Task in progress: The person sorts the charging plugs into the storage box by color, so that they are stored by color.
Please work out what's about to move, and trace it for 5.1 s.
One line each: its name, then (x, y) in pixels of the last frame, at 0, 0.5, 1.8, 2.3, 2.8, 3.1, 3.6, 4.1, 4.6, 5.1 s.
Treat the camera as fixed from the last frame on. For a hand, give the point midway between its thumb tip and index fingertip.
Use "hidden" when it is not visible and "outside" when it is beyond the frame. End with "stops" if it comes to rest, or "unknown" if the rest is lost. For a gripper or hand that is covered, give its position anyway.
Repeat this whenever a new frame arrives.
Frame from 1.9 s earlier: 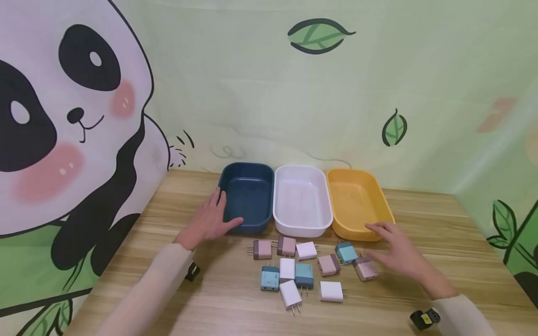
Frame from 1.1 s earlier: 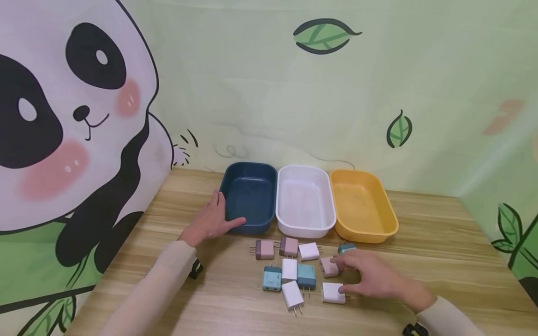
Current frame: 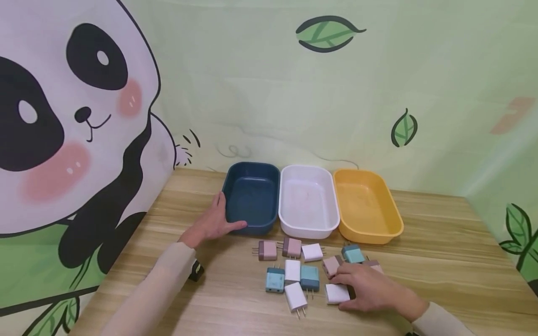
white charging plug: (337, 294) (333, 276) (306, 215) (285, 208) (267, 199) (263, 200) (261, 197) (258, 197) (253, 212) (253, 212)
right hand: (325, 286) (321, 270) (294, 214) (278, 206) (263, 199) (259, 200) (258, 197) (255, 196) (254, 189) (271, 193)

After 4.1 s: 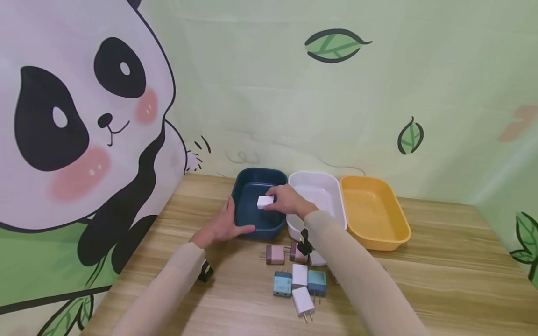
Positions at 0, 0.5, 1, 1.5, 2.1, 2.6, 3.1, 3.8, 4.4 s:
white charging plug: (266, 202) (261, 216) stops
white charging plug: (318, 259) (318, 259) (318, 259) (318, 259) (318, 259) (318, 259) (318, 257) (318, 256) (313, 249)
right hand: (262, 200) (262, 194) (279, 197) (299, 218) (315, 239) (314, 248) (308, 252) (307, 251) (304, 243)

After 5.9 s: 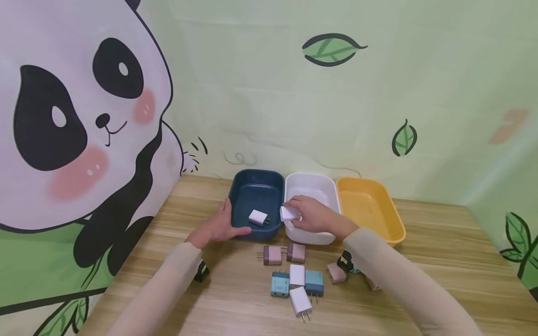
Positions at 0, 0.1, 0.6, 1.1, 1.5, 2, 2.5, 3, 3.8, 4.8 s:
white charging plug: (290, 214) (289, 212) (281, 203) (273, 198) (271, 198) (270, 198) (268, 196) (267, 201) (265, 208) (265, 208)
right hand: (283, 209) (281, 208) (274, 199) (268, 195) (266, 195) (265, 195) (264, 194) (264, 193) (284, 204) (292, 251)

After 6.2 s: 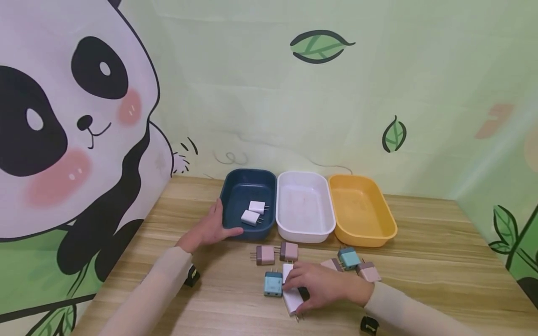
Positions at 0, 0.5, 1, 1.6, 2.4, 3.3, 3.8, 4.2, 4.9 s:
white charging plug: (293, 301) (293, 301) (292, 299) (292, 280) (290, 258) (284, 235) (283, 224) (274, 216) (262, 209)
right hand: (283, 291) (283, 292) (282, 290) (282, 272) (280, 253) (275, 230) (274, 219) (267, 212) (255, 206)

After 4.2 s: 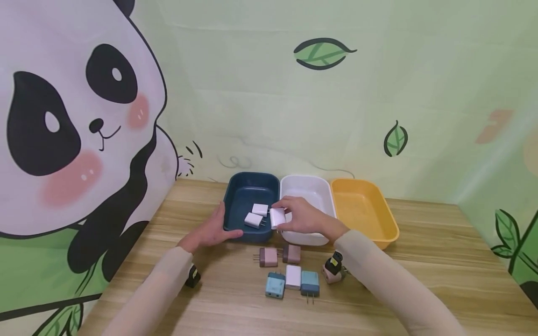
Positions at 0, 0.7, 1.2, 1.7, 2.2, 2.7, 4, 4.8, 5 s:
white charging plug: (277, 218) (265, 211) (257, 208) (251, 210) (247, 213) (236, 223) stops
right hand: (270, 214) (258, 208) (252, 207) (247, 208) (243, 209) (241, 207) (281, 258) (285, 268) (285, 268)

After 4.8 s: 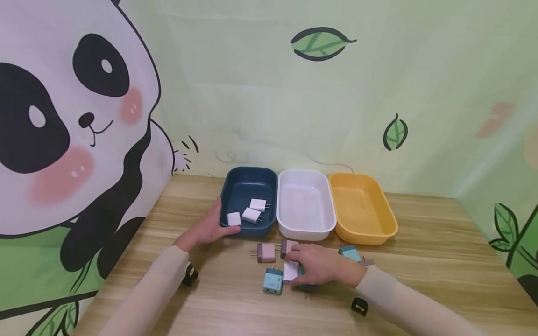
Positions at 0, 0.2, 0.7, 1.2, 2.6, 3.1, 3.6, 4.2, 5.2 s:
white charging plug: (291, 272) (291, 271) (291, 271) (289, 266) (274, 227) (267, 216) (259, 209) (256, 204) (249, 204)
right hand: (283, 264) (283, 264) (283, 265) (282, 260) (267, 223) (261, 213) (253, 207) (251, 202) (246, 201)

